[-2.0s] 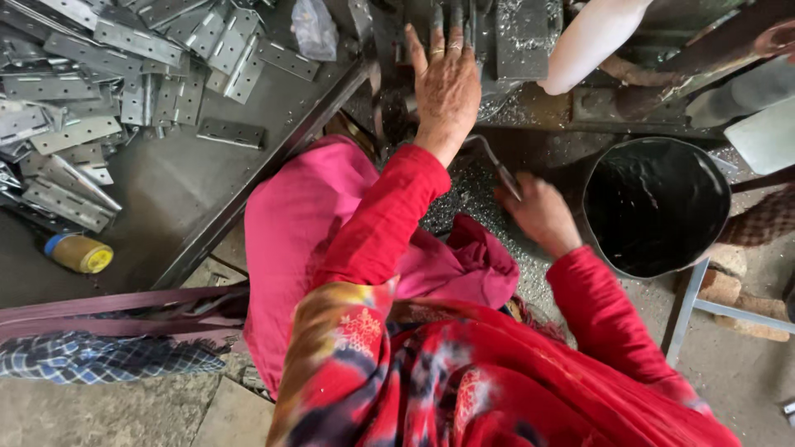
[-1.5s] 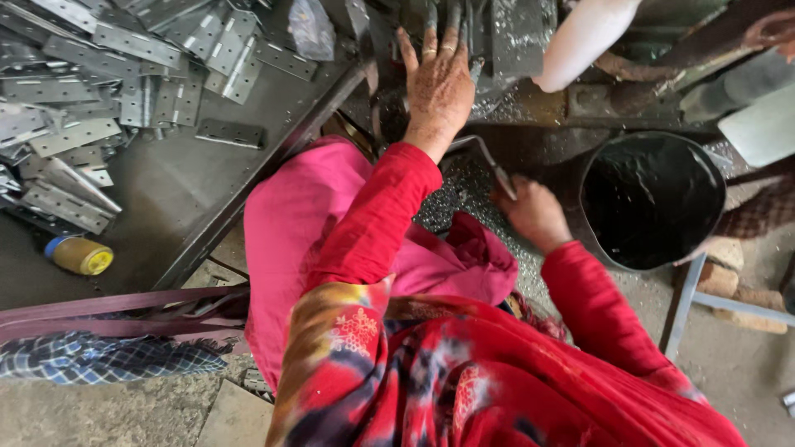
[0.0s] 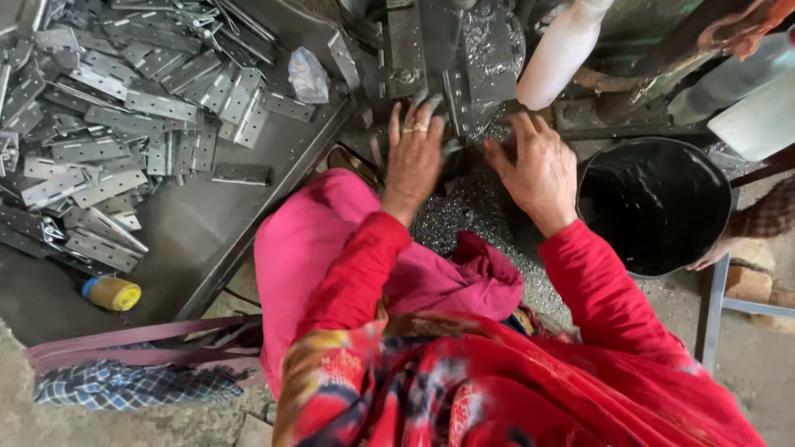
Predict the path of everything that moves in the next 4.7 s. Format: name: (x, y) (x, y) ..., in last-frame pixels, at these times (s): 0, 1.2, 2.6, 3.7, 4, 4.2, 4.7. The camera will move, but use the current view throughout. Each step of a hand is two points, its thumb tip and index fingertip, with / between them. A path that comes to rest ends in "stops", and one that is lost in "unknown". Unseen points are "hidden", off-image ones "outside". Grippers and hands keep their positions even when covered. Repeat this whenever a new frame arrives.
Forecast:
bent metal lever handle: (482, 147) (476, 146) (483, 182) (474, 181) (467, 159) (461, 150) (461, 148)
steel hinge with holes: (456, 102) (447, 76) hidden hidden hidden hidden hidden
left hand: (437, 134)/(439, 112) (461, 104)/(434, 83) (457, 96)/(437, 68) (448, 82)/(419, 53) (268, 105)/(244, 88) (252, 93)/(220, 73) (267, 122)/(244, 114)
right hand: (489, 142)/(511, 121) (484, 146)/(507, 133) (478, 209)/(502, 200) (475, 197)/(494, 178) (486, 145)/(506, 121) (480, 138)/(496, 121) (479, 140)/(492, 128)

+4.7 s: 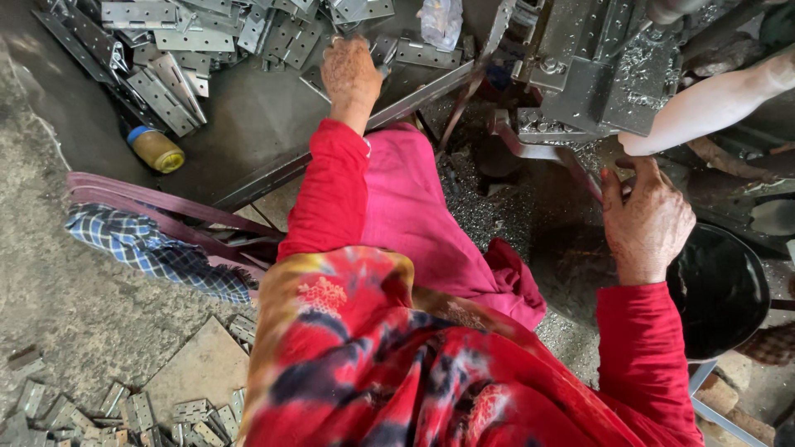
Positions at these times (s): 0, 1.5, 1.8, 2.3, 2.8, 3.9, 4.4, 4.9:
bent metal lever handle: (580, 174) (598, 193) (590, 181) (567, 218) (561, 215) (572, 197) (581, 199) (603, 190)
steel hinge with holes: (380, 52) (589, 89) (574, 106) (583, 87) (578, 80) hidden (592, 70) (620, 80)
left hand: (378, 69)/(359, 52) (586, 116)/(586, 66) (582, 145)/(577, 97) (577, 117)/(573, 92) (573, 110)/(569, 88) (578, 89)/(576, 66) (603, 108)/(585, 70) (603, 103)/(616, 83)
right hand: (605, 173)/(623, 167) (619, 187)/(652, 166) (598, 191)/(626, 177) (550, 238)/(574, 241) (546, 236)/(570, 237) (564, 221)/(590, 218) (582, 213)/(611, 199) (624, 170)/(652, 157)

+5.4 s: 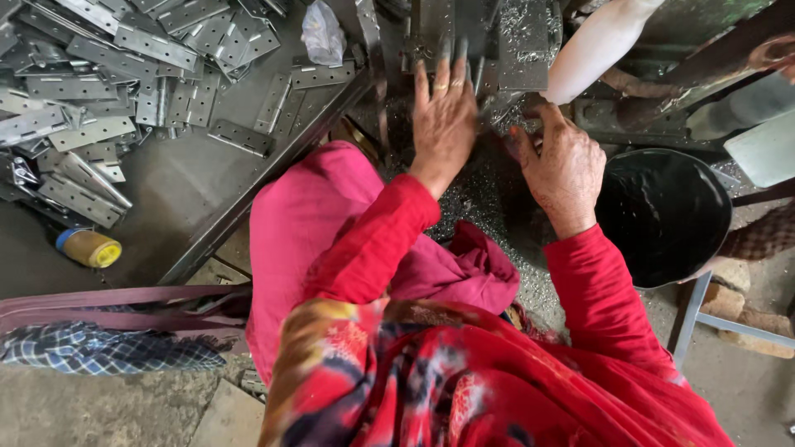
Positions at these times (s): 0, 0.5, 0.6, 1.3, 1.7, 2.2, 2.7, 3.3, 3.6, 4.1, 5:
bent metal lever handle: (499, 140) (500, 146) (502, 142) (504, 162) (502, 161) (501, 167) (501, 163) (493, 185) (499, 163) (494, 168) (498, 121)
steel hinge with holes: (465, 68) (469, 53) (471, 54) (473, 46) (468, 45) (469, 55) (465, 37) (462, 46) hidden hidden hidden
steel hinge with holes: (323, 75) (323, 75) (323, 75) (323, 75) (323, 75) (323, 75) (323, 75) (323, 75) (323, 75) (323, 75) (334, 61)
left hand: (464, 104)/(464, 68) (488, 74)/(467, 54) (493, 75)/(468, 49) (474, 89)/(465, 72) (472, 78)/(467, 57) (475, 79)/(464, 61) (473, 69)/(462, 53) (472, 72)/(460, 48) (471, 58)/(461, 42) (460, 51)/(456, 29) (313, 67)/(313, 61)
right hand: (514, 131)/(536, 117) (516, 138)/(539, 124) (516, 139)/(541, 126) (499, 193)/(523, 186) (501, 188)/(529, 180) (501, 190)/(525, 183) (501, 187)/(525, 187) (493, 202)/(511, 202) (499, 188)/(521, 182) (498, 196)/(520, 180) (526, 101)/(553, 102)

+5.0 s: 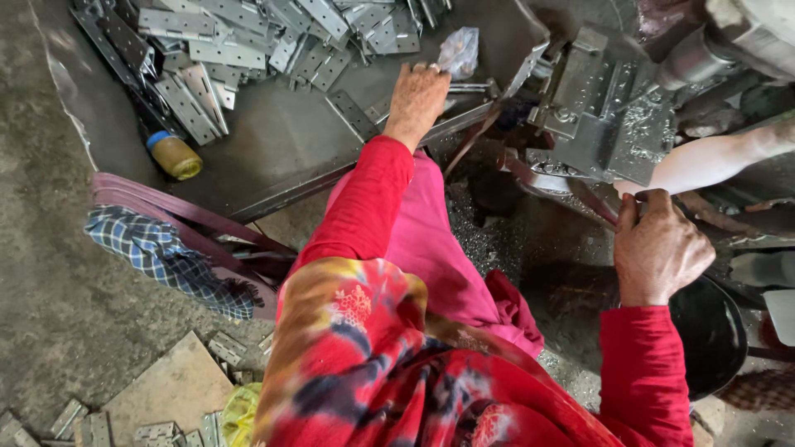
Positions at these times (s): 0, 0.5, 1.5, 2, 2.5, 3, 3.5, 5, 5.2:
bent metal lever handle: (594, 204) (599, 214) (594, 224) (582, 240) (584, 241) (578, 246) (598, 234) (565, 256) (570, 258)
steel hinge with holes: (462, 92) (489, 114) (596, 129) (593, 132) (600, 118) (602, 127) (604, 136) (604, 127) (597, 141)
left hand: (441, 89)/(442, 84) (475, 96)/(479, 77) (592, 154)/(589, 133) (593, 160)/(586, 140) (596, 149)/(589, 126) (593, 141)/(598, 115) (587, 176)/(592, 144) (621, 153)/(599, 117) (597, 168)/(586, 146)
right hand: (630, 198)/(653, 208) (634, 214)/(654, 225) (602, 244)/(624, 254) (573, 268)/(596, 277) (574, 266)/(595, 269) (570, 270)/(588, 275) (611, 244)/(637, 242) (565, 275)/(579, 285) (564, 276)/(579, 285)

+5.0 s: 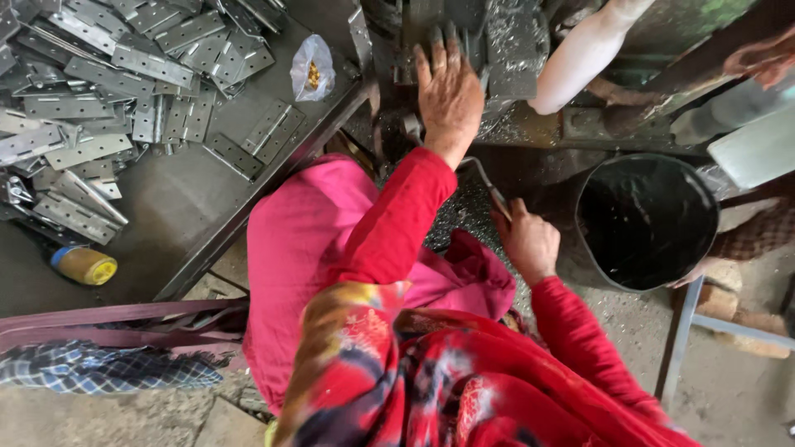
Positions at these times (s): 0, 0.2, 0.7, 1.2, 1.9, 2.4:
bent metal lever handle: (491, 189) (497, 189) (498, 179) (496, 181) (491, 188) (502, 167)
steel hinge with holes: (467, 52) (468, 68) (467, 53) (467, 53) (462, 36) hidden
left hand: (492, 71)/(458, 45) (478, 95)/(461, 77) (472, 81)/(463, 61) (471, 88)/(461, 69) (495, 63)/(458, 38) (495, 105)/(465, 78)
right hand: (496, 207)/(515, 211) (496, 209)/(516, 210) (495, 204)/(518, 197) (494, 208)/(518, 204) (493, 209)/(514, 206) (511, 184)/(535, 171)

